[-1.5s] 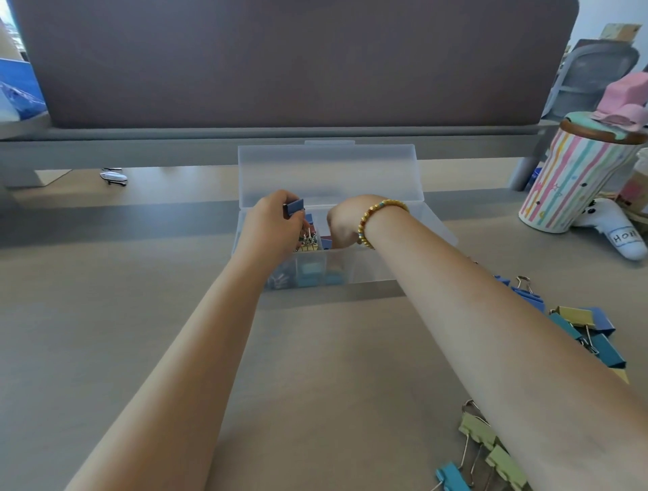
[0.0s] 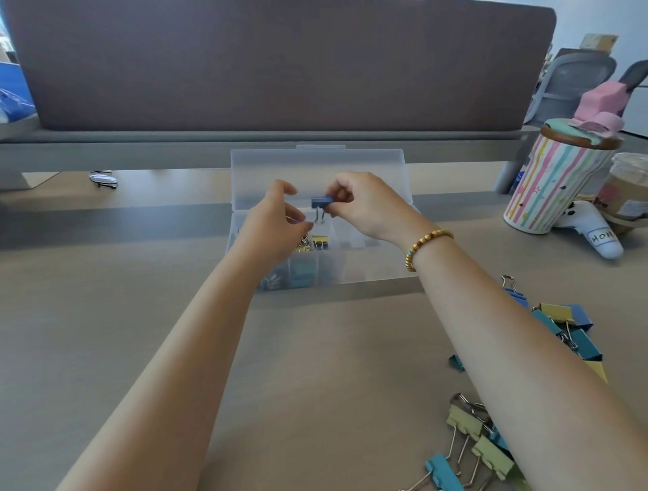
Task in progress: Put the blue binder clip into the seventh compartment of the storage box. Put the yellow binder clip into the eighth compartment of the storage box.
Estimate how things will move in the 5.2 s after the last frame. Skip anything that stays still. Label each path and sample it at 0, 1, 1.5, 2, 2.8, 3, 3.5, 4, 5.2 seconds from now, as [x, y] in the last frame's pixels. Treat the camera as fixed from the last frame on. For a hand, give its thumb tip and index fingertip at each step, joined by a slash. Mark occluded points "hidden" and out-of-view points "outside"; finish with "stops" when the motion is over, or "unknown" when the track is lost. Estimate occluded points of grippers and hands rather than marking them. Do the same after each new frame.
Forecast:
small teal binder clip: [442, 473] [442, 473] [387, 392] [374, 369] [359, 291] [351, 281] [313, 225] [294, 206] [326, 233]
small yellow binder clip: [465, 422] [465, 422] [465, 422] [441, 385] [403, 319] [421, 308] [397, 309] [336, 219] hidden
left hand: [310, 216]/[298, 193] [424, 391]/[390, 329] [420, 412]/[399, 355] [377, 375]/[359, 355] [352, 291]/[354, 292] [339, 284]/[344, 281] [300, 230]/[306, 223] [278, 211]/[283, 210] [304, 205]/[315, 211]
right hand: [324, 205]/[321, 201] [431, 314]/[402, 320] [455, 408]/[435, 370] [430, 414]/[414, 363] [394, 318]/[388, 316] [412, 280]/[394, 294] [412, 284]/[386, 290] [353, 204]/[343, 211] [327, 224]/[326, 224]

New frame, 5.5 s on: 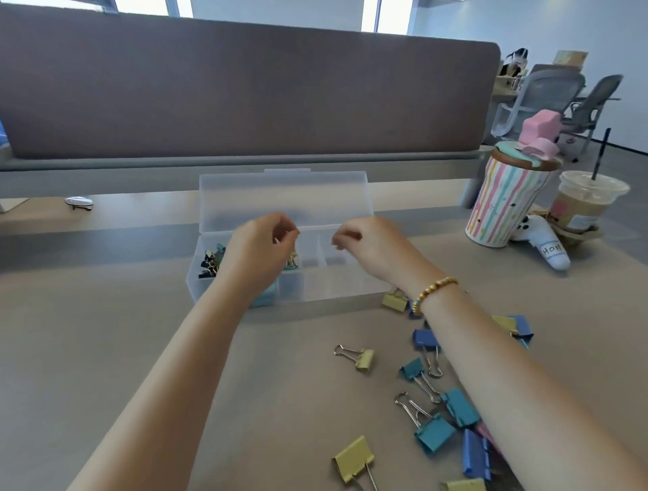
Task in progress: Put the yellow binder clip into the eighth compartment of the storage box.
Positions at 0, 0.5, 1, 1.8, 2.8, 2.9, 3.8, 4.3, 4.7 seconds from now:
small yellow binder clip: [363, 359] [365, 353] [363, 323] hidden hidden hidden [241, 217] [255, 226] [274, 231]
small teal binder clip: [412, 370] [412, 370] [412, 370] [413, 355] [404, 331] [407, 320] [293, 226] [288, 235] hidden
left hand: [294, 229]/[299, 234] [369, 368]/[366, 338] [369, 327]/[357, 321] [418, 360]/[399, 325] [387, 320]/[381, 320] [392, 314]/[385, 314] [224, 227]/[230, 211] [236, 232]/[246, 220] [253, 235]/[261, 235]
right hand: [334, 231]/[329, 240] [403, 301]/[400, 282] [416, 287]/[404, 281] [430, 342]/[426, 323] [445, 321]/[437, 303] [423, 325]/[412, 304] [294, 221]/[296, 225] [289, 229]/[291, 231] [276, 218]/[276, 231]

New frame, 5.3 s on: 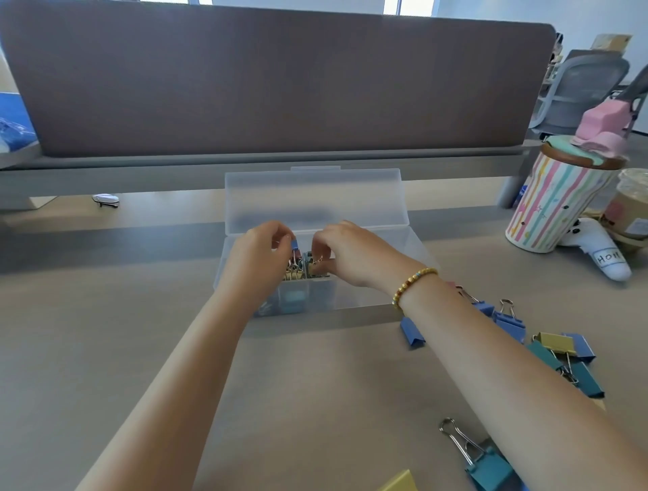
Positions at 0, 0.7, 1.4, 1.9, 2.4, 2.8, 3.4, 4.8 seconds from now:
yellow binder clip: [557, 343] [557, 343] [557, 343] [523, 353] [489, 352] [492, 355] [443, 289] [284, 212]
blue binder clip: [581, 347] [581, 347] [581, 347] [549, 356] [531, 350] [537, 338] [514, 306] hidden
pink binder clip: [518, 404] [518, 404] [518, 404] [511, 411] [444, 392] stops
left hand: [282, 233]/[292, 238] [504, 413]/[480, 343] [491, 384]/[491, 348] [552, 377]/[512, 330] [475, 362]/[482, 323] [490, 363]/[465, 343] [424, 269]/[425, 282] [284, 208]/[288, 203]
right hand: [312, 259]/[315, 253] [502, 308]/[484, 309] [606, 342]/[576, 323] [563, 350]/[539, 333] [534, 355]/[525, 329] [533, 347]/[527, 321] [519, 302]/[506, 277] [338, 246]/[335, 248]

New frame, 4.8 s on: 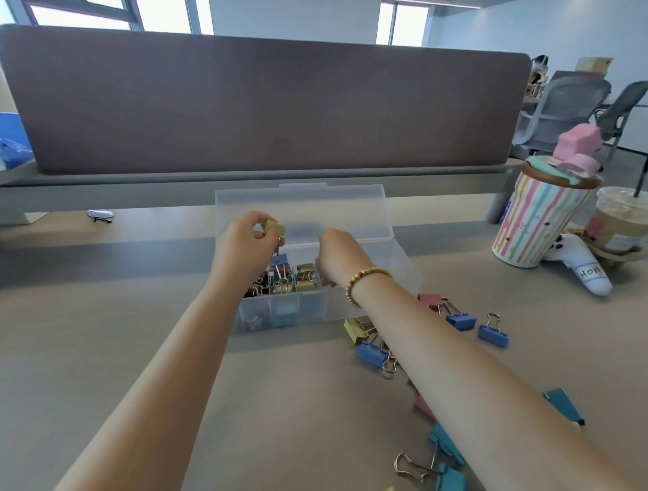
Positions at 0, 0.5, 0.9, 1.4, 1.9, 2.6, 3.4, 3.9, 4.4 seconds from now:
yellow binder clip: [273, 229] [297, 238] [326, 221] [349, 221] hidden hidden [328, 270] stops
left hand: [274, 225]/[278, 220] [292, 238]/[291, 243] [316, 229]/[324, 232] [315, 241]/[323, 216] [309, 257]/[326, 253] [240, 262]/[271, 260] [264, 264]/[287, 261] [270, 263]/[289, 261] [301, 256]/[302, 255]
right hand: [328, 262]/[324, 263] [346, 241]/[326, 244] [327, 213]/[323, 238] [355, 219]/[363, 237] [328, 253]/[336, 259] [278, 271]/[281, 268] [310, 243]/[311, 252] [317, 241]/[315, 251] [323, 232]/[319, 243]

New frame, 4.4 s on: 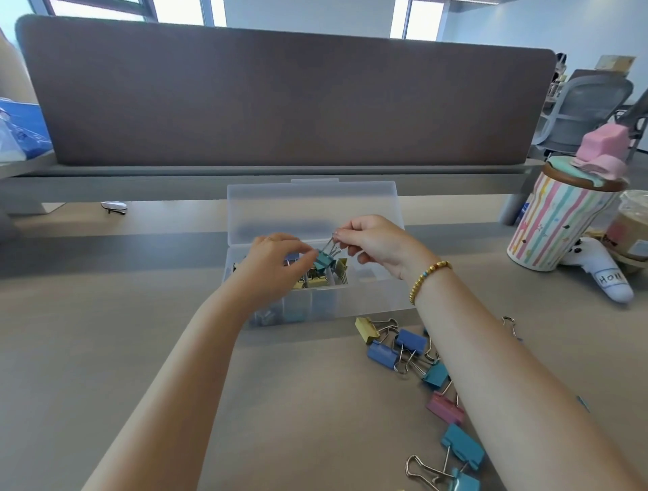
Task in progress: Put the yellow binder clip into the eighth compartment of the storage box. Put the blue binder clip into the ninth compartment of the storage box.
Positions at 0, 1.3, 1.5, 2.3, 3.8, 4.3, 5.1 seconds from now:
small teal binder clip: [324, 260] [286, 256] [303, 258] [313, 261] stops
yellow binder clip: [367, 329] [367, 329] [367, 329] [367, 329] [367, 329] [367, 329] [353, 332]
left hand: [314, 253]/[314, 252] [288, 240]/[292, 242] [305, 253]/[297, 242] [265, 259]/[294, 243] [277, 256]/[295, 248] [352, 316]/[381, 298] [359, 340]/[349, 327]
right hand: [336, 230]/[333, 240] [316, 246]/[323, 263] [312, 235]/[305, 240] [317, 263]/[316, 265] [329, 235]/[308, 248] [418, 294]/[393, 306] [401, 354]/[383, 320]

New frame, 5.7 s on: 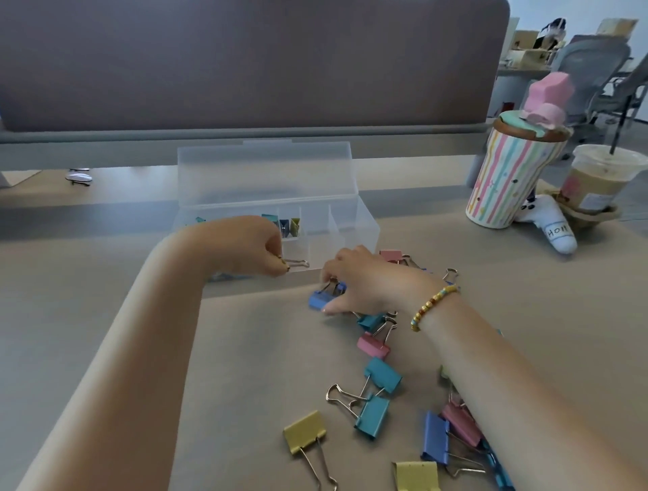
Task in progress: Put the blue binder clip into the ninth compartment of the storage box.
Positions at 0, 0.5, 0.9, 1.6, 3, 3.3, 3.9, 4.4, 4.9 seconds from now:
yellow binder clip: [287, 264] [270, 205] [260, 199] [257, 199] [273, 202] [304, 202] [296, 215] [290, 225] [290, 225]
blue binder clip: [321, 301] [311, 310] [297, 297] [312, 213] [298, 233] stops
left hand: [285, 266]/[273, 265] [283, 207]/[274, 190] [274, 198]/[260, 180] [268, 197]/[257, 183] [290, 202]/[275, 192] [259, 203]/[270, 193] [250, 213]/[269, 206] [262, 206]/[270, 202] [350, 296]/[323, 282]
right hand: [318, 305]/[316, 275] [292, 295]/[319, 276] [283, 302]/[292, 285] [297, 211]/[305, 214] [277, 190]/[279, 209] [306, 189]/[311, 205] [288, 215]/[292, 210] [302, 214]/[302, 207] [363, 268]/[364, 262]

